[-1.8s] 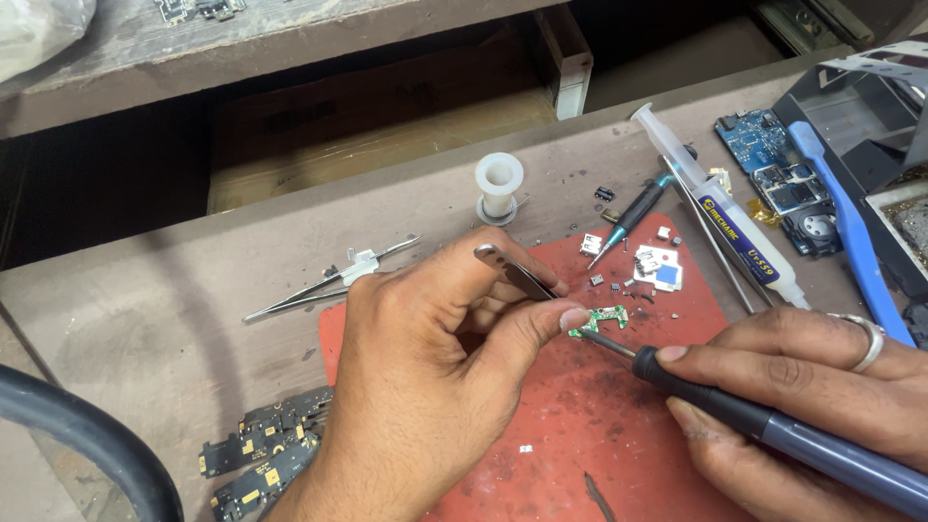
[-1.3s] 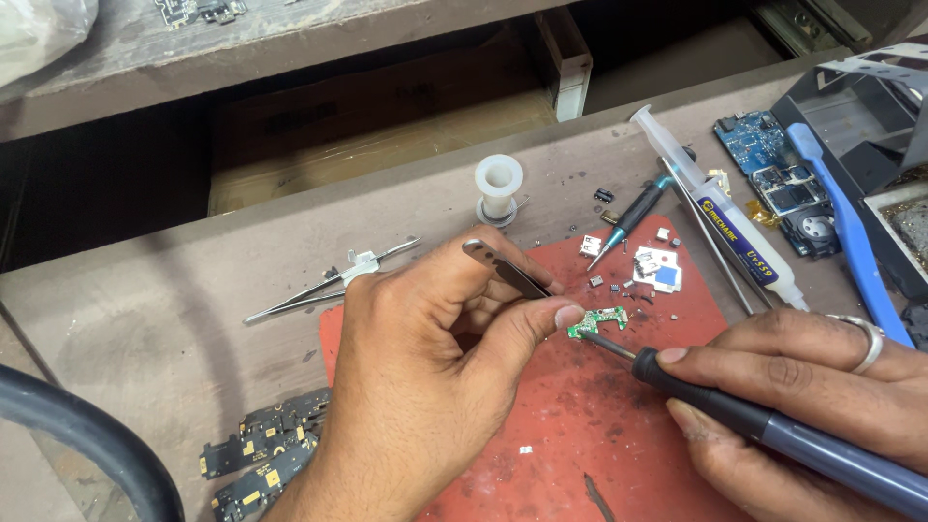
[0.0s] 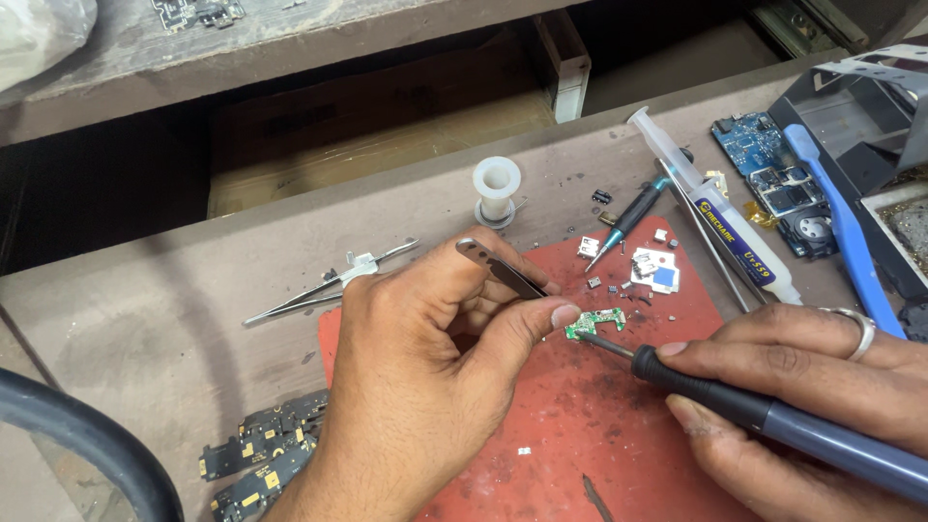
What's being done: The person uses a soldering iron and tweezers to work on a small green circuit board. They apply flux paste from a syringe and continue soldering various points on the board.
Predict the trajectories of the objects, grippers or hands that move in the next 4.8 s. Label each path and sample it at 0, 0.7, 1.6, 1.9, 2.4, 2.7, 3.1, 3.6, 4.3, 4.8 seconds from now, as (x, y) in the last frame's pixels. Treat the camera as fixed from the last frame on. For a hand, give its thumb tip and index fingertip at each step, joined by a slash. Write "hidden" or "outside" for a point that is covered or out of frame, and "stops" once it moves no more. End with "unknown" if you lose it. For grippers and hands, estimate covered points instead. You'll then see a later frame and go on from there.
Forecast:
blue and black soldering iron: (766, 416) (771, 407) (815, 351) (808, 357) (816, 355) (826, 365) (821, 353) (814, 352) (793, 375) (792, 377)
dark tweezers with holes: (509, 274) (506, 267) (498, 257) (496, 260) (494, 259) (494, 261) (494, 262) (497, 263) (508, 268) (507, 267)
right hand: (678, 403)/(671, 340) (691, 404)/(675, 342) (721, 341)/(720, 287) (720, 347)/(712, 292) (715, 351)/(713, 302) (717, 356)/(709, 306) (716, 351)/(710, 305) (712, 355)/(700, 309) (698, 375)/(686, 332) (701, 377)/(683, 330)

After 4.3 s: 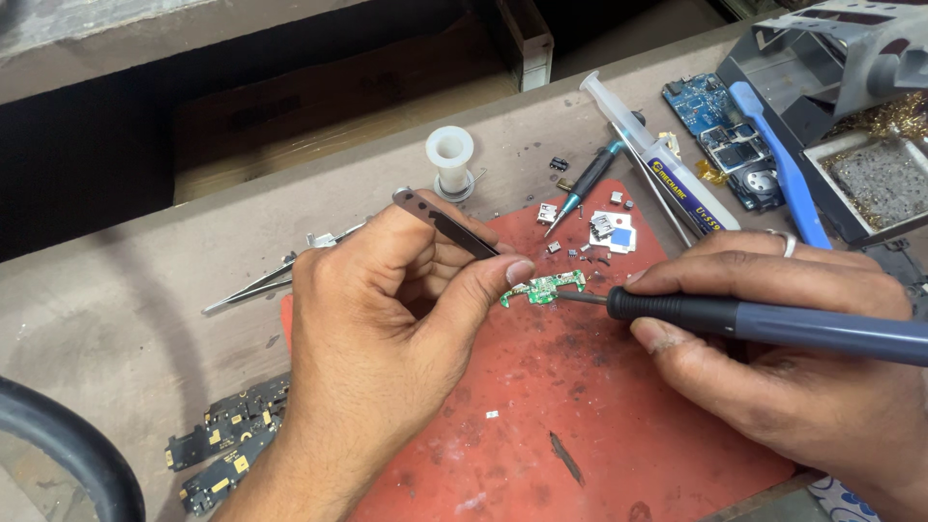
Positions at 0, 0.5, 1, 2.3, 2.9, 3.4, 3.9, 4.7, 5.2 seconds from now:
right hand: (650, 327)/(638, 286) (653, 328)/(634, 285) (649, 330)/(630, 287) (654, 333)/(640, 287) (652, 332)/(639, 289) (644, 342)/(629, 292) (645, 345)/(627, 296) (637, 315)/(627, 268) (640, 317)/(628, 271)

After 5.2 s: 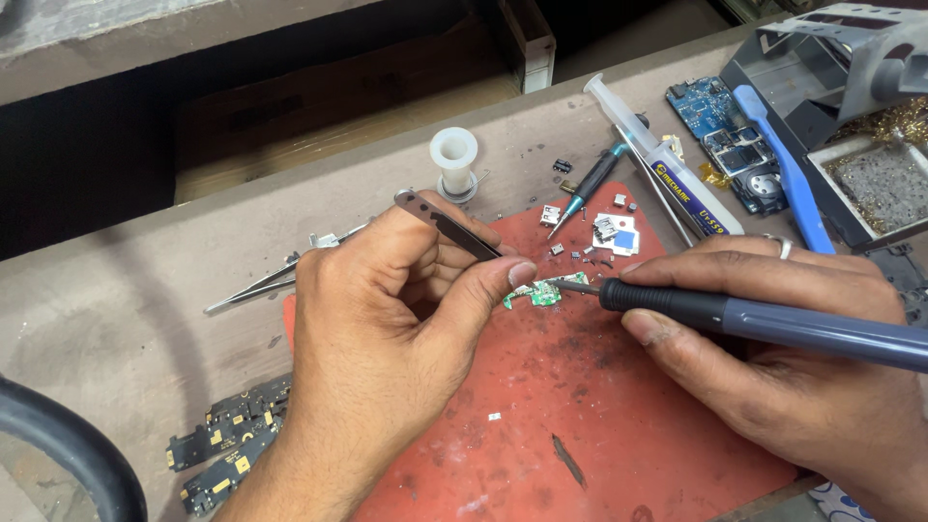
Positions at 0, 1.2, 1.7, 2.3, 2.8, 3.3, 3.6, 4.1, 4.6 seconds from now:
blue and black soldering iron: (726, 315) (727, 317) (726, 317) (727, 319) (771, 291) (758, 303) (773, 301) (764, 304) (756, 311)
right hand: (643, 316)/(631, 270) (642, 319)/(631, 273) (641, 315)/(630, 269) (643, 318)/(631, 272) (666, 287)/(666, 237) (661, 301)/(656, 252) (664, 294)/(661, 253) (663, 297)/(661, 258) (661, 303)/(659, 263)

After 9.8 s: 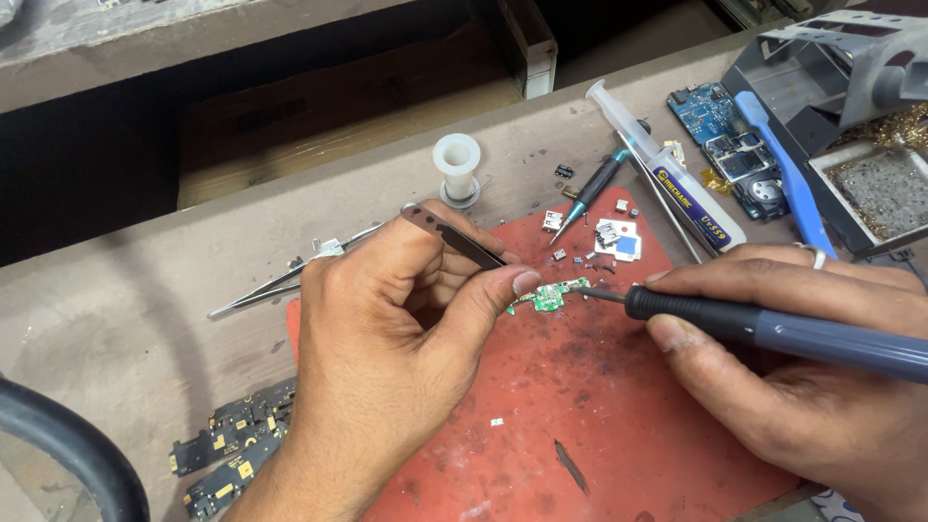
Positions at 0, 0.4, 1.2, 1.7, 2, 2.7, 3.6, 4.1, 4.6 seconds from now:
blue and black soldering iron: (758, 326) (764, 328) (759, 327) (761, 329) (761, 327) (761, 328) (743, 340) stops
right hand: (664, 321)/(662, 272) (667, 322)/(663, 274) (665, 322)/(661, 273) (670, 322)/(666, 273) (666, 321)/(662, 272) (669, 321)/(664, 272) (656, 336)/(647, 286) stops

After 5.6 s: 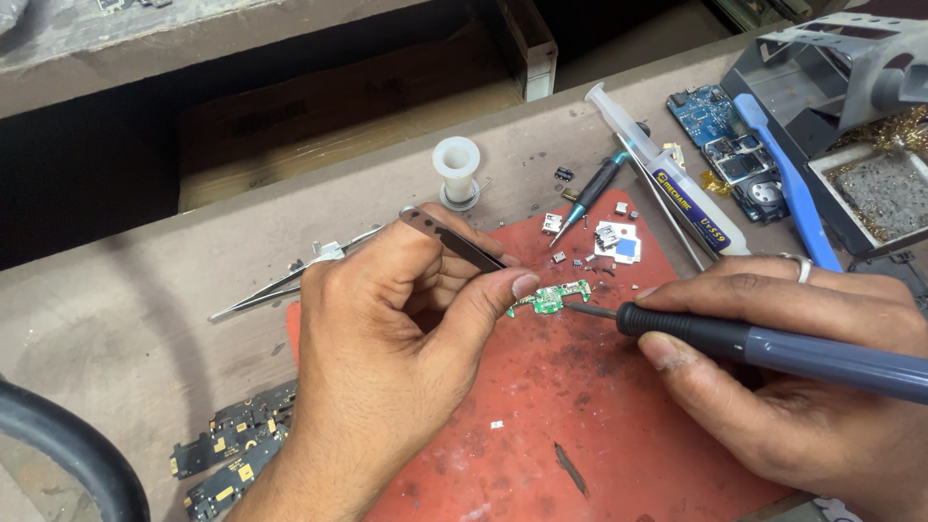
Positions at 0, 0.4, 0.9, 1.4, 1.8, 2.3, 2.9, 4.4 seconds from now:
blue and black soldering iron: (748, 345) (748, 347) (746, 347) (743, 348) (802, 339) (775, 341) (771, 346) (768, 356)
right hand: (662, 343)/(653, 293) (663, 347)/(648, 302) (659, 342)/(649, 295) (660, 345)/(647, 297) (686, 320)/(688, 277) (677, 324)/(674, 288) (677, 330)/(669, 291) (672, 334)/(663, 290)

